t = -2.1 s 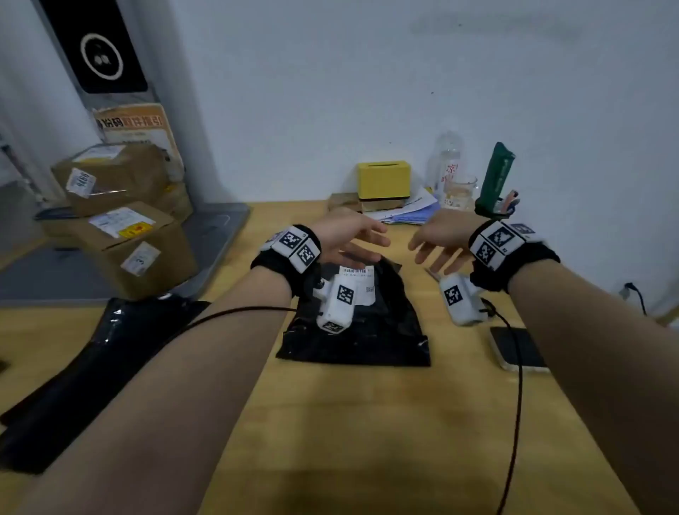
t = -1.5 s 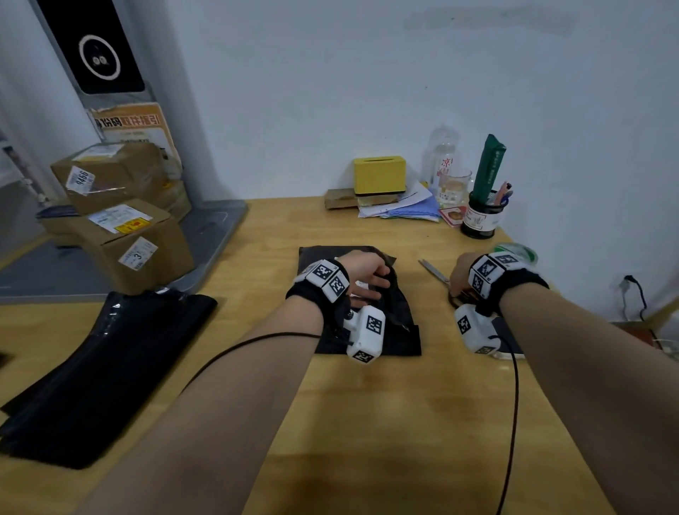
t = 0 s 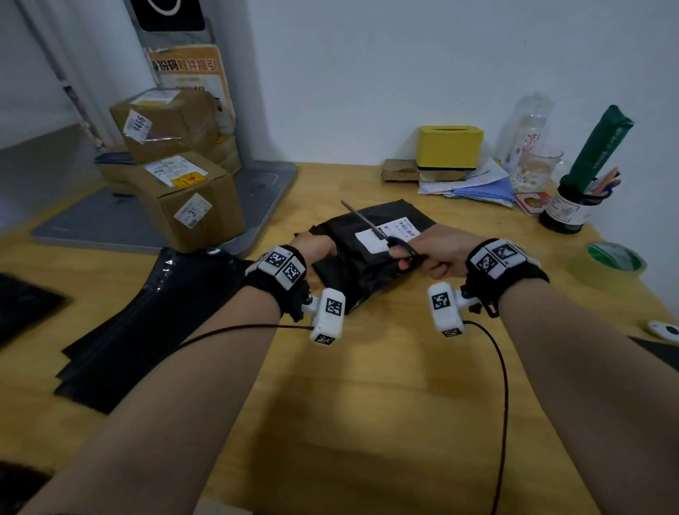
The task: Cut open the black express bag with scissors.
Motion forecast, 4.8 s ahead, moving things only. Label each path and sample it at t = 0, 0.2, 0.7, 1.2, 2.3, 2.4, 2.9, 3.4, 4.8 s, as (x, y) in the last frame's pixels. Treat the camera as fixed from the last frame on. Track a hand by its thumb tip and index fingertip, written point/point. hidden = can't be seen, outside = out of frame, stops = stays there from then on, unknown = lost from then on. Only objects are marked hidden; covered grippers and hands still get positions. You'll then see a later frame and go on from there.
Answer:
black-handled scissors: (384, 236) (387, 258) (414, 311) (416, 327) (384, 308) (383, 306) (380, 305) (374, 299) (356, 284)
left hand: (335, 253)/(328, 250) (342, 271)/(341, 267) (352, 293)/(354, 285) (349, 298)/(350, 290) (361, 298)/(358, 289) (361, 298)/(358, 289) (362, 300)/(360, 292) (360, 302)/(362, 294) (361, 310)/(365, 303)
right hand: (390, 251)/(397, 258) (383, 259)/(402, 284) (413, 313)/(435, 346) (418, 326)/(438, 361) (369, 297)/(392, 334) (368, 295)/(391, 335) (365, 293)/(391, 328) (358, 290)/(385, 325) (339, 274)/(364, 302)

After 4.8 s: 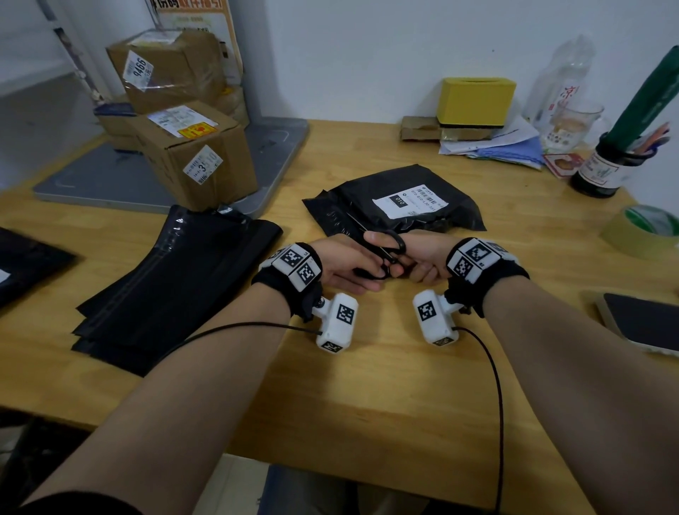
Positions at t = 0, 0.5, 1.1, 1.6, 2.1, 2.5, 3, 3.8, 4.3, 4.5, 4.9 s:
black express bag: (395, 204) (394, 204) (393, 205) (397, 214) (400, 218) (407, 215) (405, 212) (396, 201) (394, 201) stops
black-handled scissors: (378, 244) (376, 242) (373, 238) (395, 261) (422, 278) (435, 272) (423, 275) (364, 237) (356, 231) stops
left hand: (382, 272)/(386, 265) (383, 278)/(387, 272) (386, 282)/(389, 277) (351, 242)/(345, 245) (326, 237)/(334, 241) (343, 217)/(338, 226) (341, 237)/(347, 224) (332, 241)/(341, 226) (339, 226)/(339, 233) (340, 238)/(346, 232) (342, 240)/(346, 232)
right hand: (360, 234)/(384, 264) (358, 233)/(385, 264) (355, 232)/(382, 261) (384, 250)/(404, 281) (409, 261)/(427, 291) (418, 260)/(437, 290) (399, 256)/(429, 295) (349, 225)/(377, 265) (344, 220)/(369, 259) stops

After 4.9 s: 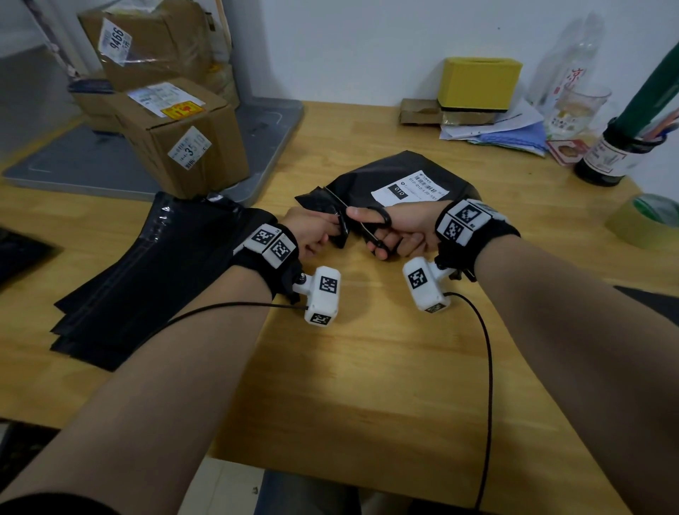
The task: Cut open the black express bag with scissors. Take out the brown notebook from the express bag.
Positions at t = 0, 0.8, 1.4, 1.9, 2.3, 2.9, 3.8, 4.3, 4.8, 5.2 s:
black express bag: (395, 186) (384, 182) (376, 180) (380, 179) (402, 196) (402, 196) (402, 196) (402, 196) (414, 185) (409, 194)
black-handled scissors: (358, 221) (351, 212) (343, 209) (343, 196) (430, 168) (578, 215) (608, 227) stops
black plastic strip: hidden hidden hidden (357, 239) (375, 237) (395, 244) (416, 162) (592, 190) (623, 242) (623, 242)
white express label: (408, 189) (405, 181) (398, 177) (396, 176) (394, 181) (394, 181) hidden hidden (411, 177) (396, 184)
left hand: (340, 230)/(344, 222) (340, 236)/(348, 225) (345, 246)/(356, 239) (359, 257)/(365, 255) (381, 255)/(386, 246) (404, 257)/(397, 246) (401, 189)/(408, 172) (453, 194)/(457, 184) (423, 206)/(430, 199) (365, 178)/(381, 168)
right hand: (342, 212)/(374, 251) (334, 202)/(365, 233) (333, 202)/(366, 229) (336, 191)/(357, 222) (411, 170)/(413, 187) (517, 213)/(524, 215) (408, 187)/(412, 194) (559, 204)/(543, 212) (504, 203)/(482, 215) (449, 191)/(436, 199)

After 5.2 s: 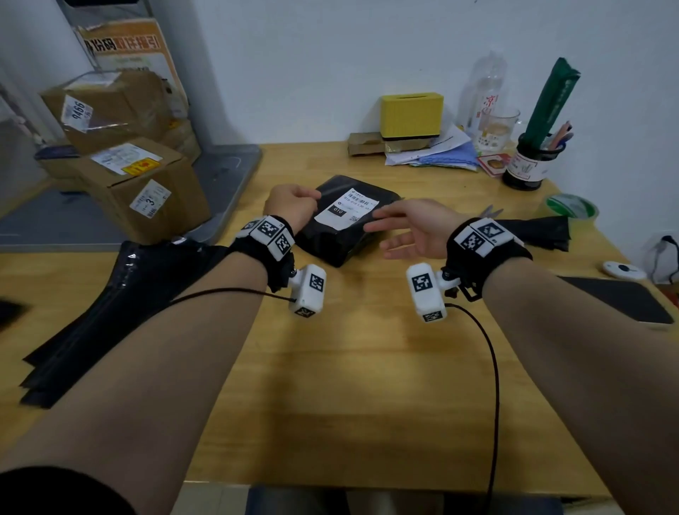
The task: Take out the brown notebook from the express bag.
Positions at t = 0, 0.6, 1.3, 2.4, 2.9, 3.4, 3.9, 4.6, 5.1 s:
black express bag: (345, 218) (347, 219) (359, 265) (356, 256) (360, 254) (360, 250) (361, 233) (349, 215) (342, 205)
brown notebook: hidden hidden hidden (364, 289) (364, 289) (374, 277) (373, 272) (390, 263) (412, 267)
white express label: (346, 209) (354, 215) (373, 240) (375, 228) (377, 227) (377, 217) (372, 199) (358, 195) (349, 193)
left hand: (312, 208)/(324, 198) (309, 228)/(304, 234) (330, 277)/(330, 267) (318, 244)/(325, 239) (317, 258)/(310, 267) (317, 259)/(305, 269) (322, 262)/(313, 269) unknown
right hand: (384, 211)/(376, 219) (358, 230)/(368, 232) (391, 249)/(404, 254) (401, 253)/(393, 266) (405, 272)/(413, 278) (385, 258)/(388, 271) (392, 236)/(396, 247) (432, 218)/(437, 232) (465, 220)/(475, 239)

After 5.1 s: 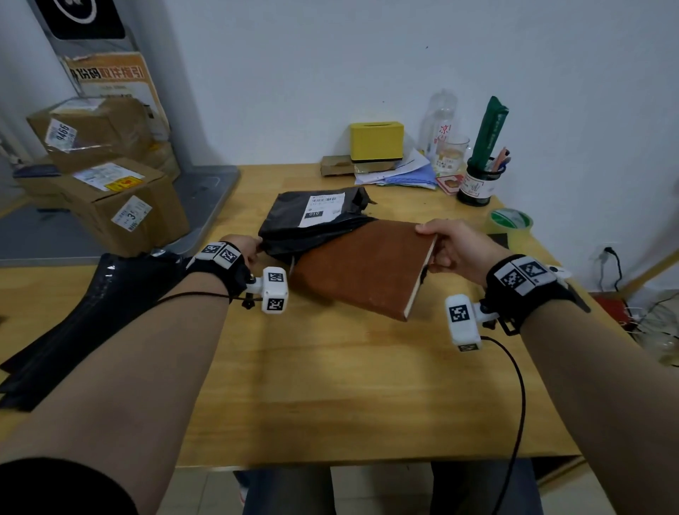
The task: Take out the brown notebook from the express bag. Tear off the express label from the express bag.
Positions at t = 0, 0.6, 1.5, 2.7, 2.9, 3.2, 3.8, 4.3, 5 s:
black express bag: (313, 219) (301, 227) (322, 221) (350, 233) (347, 233) (346, 231) (319, 251) (302, 265) (328, 224)
brown notebook: (366, 265) (386, 267) (378, 275) (416, 196) (412, 199) (411, 205) stops
white express label: (321, 209) (317, 216) hidden (348, 226) (348, 226) (346, 226) (322, 246) (319, 256) (336, 227)
left hand: (262, 245)/(257, 250) (266, 257)/(253, 257) (295, 229)/(303, 229) (315, 258)/(318, 267) (314, 257)/(315, 265) (311, 258)/(311, 262) (283, 286)/(294, 286) (276, 264)/(264, 268) (313, 230)/(308, 239)
right hand: (414, 228)/(423, 244) (438, 221)/(441, 235) (425, 232)/(430, 250) (433, 205)/(422, 214) (422, 208)/(416, 212) (421, 208)/(426, 221) (388, 229)/(380, 229) (326, 248)/(322, 252) (324, 241)/(321, 245)

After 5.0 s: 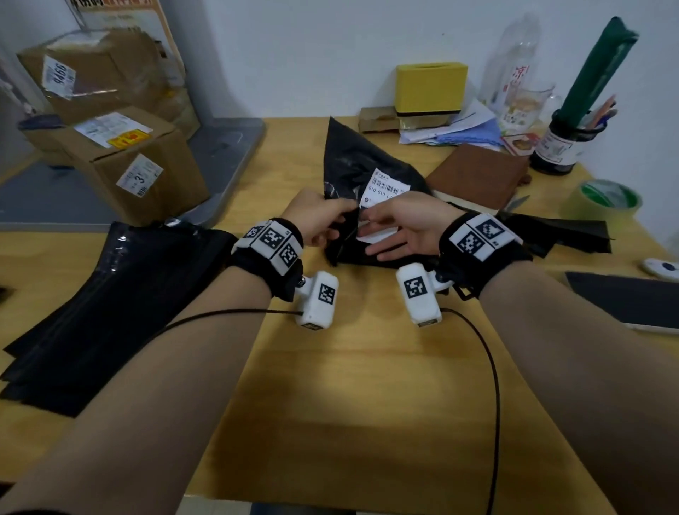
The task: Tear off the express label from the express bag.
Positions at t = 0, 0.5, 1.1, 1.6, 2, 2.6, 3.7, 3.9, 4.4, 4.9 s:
black express bag: (371, 196) (388, 176) (382, 173) (384, 155) stops
white express label: (381, 200) (391, 191) (385, 186) (385, 167) stops
left hand: (352, 203)/(346, 213) (343, 193)/(346, 193) (351, 202)/(350, 203) (346, 182)/(342, 184) (351, 186)/(346, 185) (354, 189)/(345, 189) (353, 190)/(356, 191) (350, 189)/(353, 189) (347, 186)/(341, 185) (343, 184)/(337, 182)
right hand: (366, 218)/(361, 222) (378, 202)/(368, 201) (382, 194)/(372, 196) (375, 184)/(366, 185) (371, 192)/(364, 194) (366, 194)/(364, 195) (365, 195)/(363, 196) (366, 194)/(364, 196) (368, 191)/(369, 197) (371, 188)/(372, 194)

